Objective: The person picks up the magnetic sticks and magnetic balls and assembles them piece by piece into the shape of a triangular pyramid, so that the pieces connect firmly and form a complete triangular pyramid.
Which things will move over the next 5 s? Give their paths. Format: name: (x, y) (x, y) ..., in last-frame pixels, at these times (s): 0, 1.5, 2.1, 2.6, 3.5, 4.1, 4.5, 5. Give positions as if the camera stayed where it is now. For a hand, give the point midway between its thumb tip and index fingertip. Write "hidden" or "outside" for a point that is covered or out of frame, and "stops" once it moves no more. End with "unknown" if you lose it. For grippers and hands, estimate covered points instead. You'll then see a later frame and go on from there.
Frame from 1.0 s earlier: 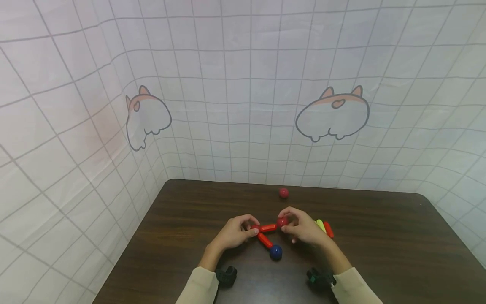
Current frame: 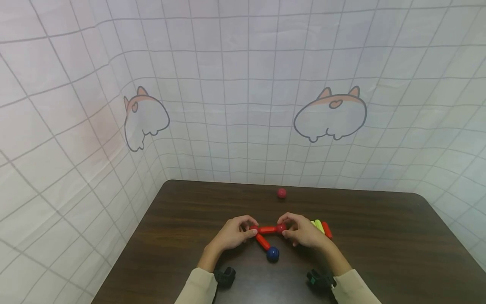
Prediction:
red magnetic stick: (327, 230) (327, 230) (327, 229) (329, 228) (332, 227) (334, 228) stops
right hand: (278, 225) (321, 209) (321, 219) (322, 220) (324, 222) (328, 222) stops

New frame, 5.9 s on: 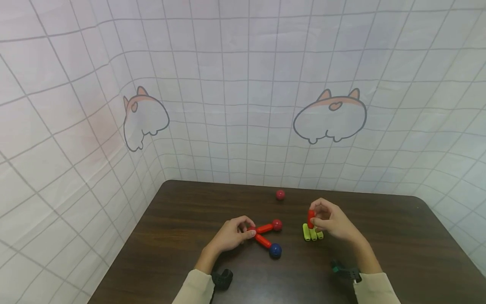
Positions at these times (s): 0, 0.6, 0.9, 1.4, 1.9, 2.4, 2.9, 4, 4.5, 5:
red magnetic ball: (277, 225) (277, 225) (277, 225) (277, 225) (277, 225) (277, 225) (277, 225) (267, 215) stops
blue magnetic ball: (276, 250) (276, 250) (276, 250) (276, 250) (276, 250) (276, 250) (276, 250) (280, 237) stops
red magnetic stick: (311, 220) (287, 227) (278, 233) (276, 234) (275, 235) (276, 236) (276, 235) (273, 226) stops
right hand: (307, 213) (283, 221) (276, 226) (273, 227) (273, 227) (275, 230) (275, 230) (276, 231) (277, 230) (297, 215)

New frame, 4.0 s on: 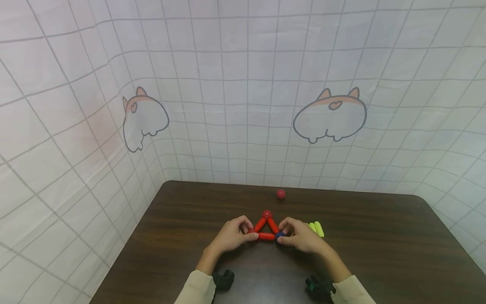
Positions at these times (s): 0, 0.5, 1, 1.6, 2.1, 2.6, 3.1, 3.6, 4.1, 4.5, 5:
yellow magnetic stick: (319, 229) (319, 229) (319, 229) (319, 230) (323, 227) (324, 225) (318, 216) (307, 215) (298, 219) (289, 222) (283, 224)
right hand: (276, 231) (278, 230) (297, 215) (314, 219) (317, 221) (319, 218) (313, 210) (302, 210) (293, 213) (286, 216) (280, 219)

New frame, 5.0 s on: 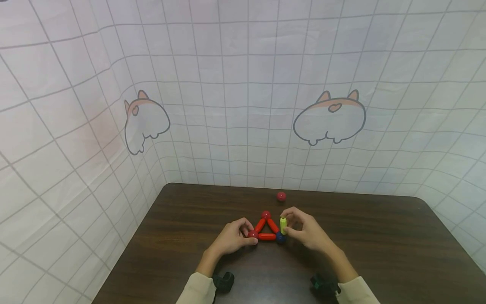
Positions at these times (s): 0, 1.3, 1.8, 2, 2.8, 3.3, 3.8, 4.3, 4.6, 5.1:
red magnetic ball: (267, 215) (267, 215) (269, 216) (272, 216) (275, 220) (277, 225) (276, 225) (274, 225) (274, 226) (280, 231)
red magnetic ball: (254, 235) (253, 235) (253, 234) (253, 232) (252, 228) (251, 227) (250, 225) (249, 219) (249, 217) (256, 216)
blue magnetic ball: (280, 238) (280, 238) (280, 242) (279, 243) (275, 248) (268, 252) (262, 250) (256, 246) stops
red magnetic stick: (267, 236) (267, 236) (266, 237) (266, 237) (263, 237) (259, 239) (255, 237) (251, 228) (251, 226) (256, 224)
red magnetic stick: (273, 225) (273, 225) (274, 227) (275, 227) (275, 227) (275, 236) (270, 236) (266, 234) (265, 234) (268, 237)
yellow magnetic stick: (283, 225) (282, 228) (281, 230) (281, 231) (277, 236) (270, 241) (263, 239) (256, 235) stops
yellow magnetic stick: (314, 234) (314, 234) (314, 234) (314, 234) (314, 234) (314, 234) (319, 232) (319, 232) (321, 230) (312, 221)
right hand: (280, 221) (279, 224) (278, 226) (277, 228) (305, 215) (308, 226) (313, 225) (312, 227) (314, 223) (307, 213)

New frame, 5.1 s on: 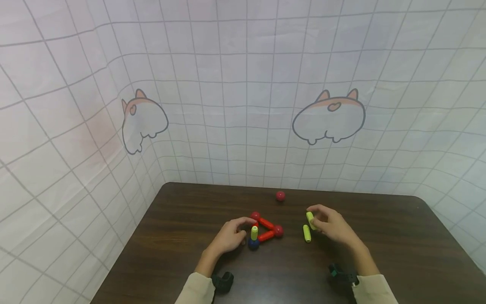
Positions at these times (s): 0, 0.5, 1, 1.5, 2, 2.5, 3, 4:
red magnetic ball: (279, 231) (280, 232) (279, 231) (280, 234) (281, 238) (280, 239) (280, 240) (273, 248)
red magnetic ball: (255, 216) (257, 217) (259, 214) (263, 215) (265, 214) (267, 214) (268, 215) (276, 220)
blue magnetic ball: (254, 244) (254, 243) (254, 240) (254, 239) (253, 237) (253, 236) (253, 235) (252, 230)
yellow magnetic stick: (254, 232) (255, 233) (254, 229) (254, 228) (254, 227) (254, 226) (253, 226) (251, 222)
yellow magnetic stick: (311, 220) (298, 218) (289, 219) (286, 221) (281, 225) (281, 228) (281, 230) (274, 239)
left hand: (250, 224) (256, 233) (255, 232) (255, 230) (255, 229) (254, 229) (254, 229) (251, 225)
right hand: (306, 213) (294, 212) (286, 214) (283, 216) (278, 220) (278, 223) (278, 226) (272, 238)

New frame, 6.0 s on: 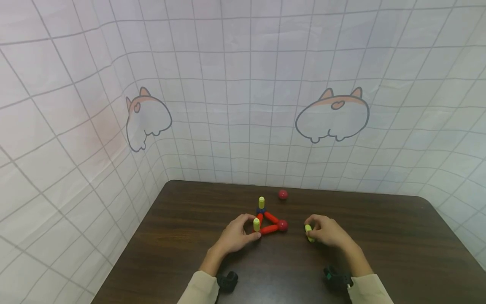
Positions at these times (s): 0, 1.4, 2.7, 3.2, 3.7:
red magnetic ball: (283, 225) (282, 232) stops
yellow magnetic stick: (310, 232) (293, 217) (282, 224) stops
right hand: (303, 227) (289, 213) (279, 220) stops

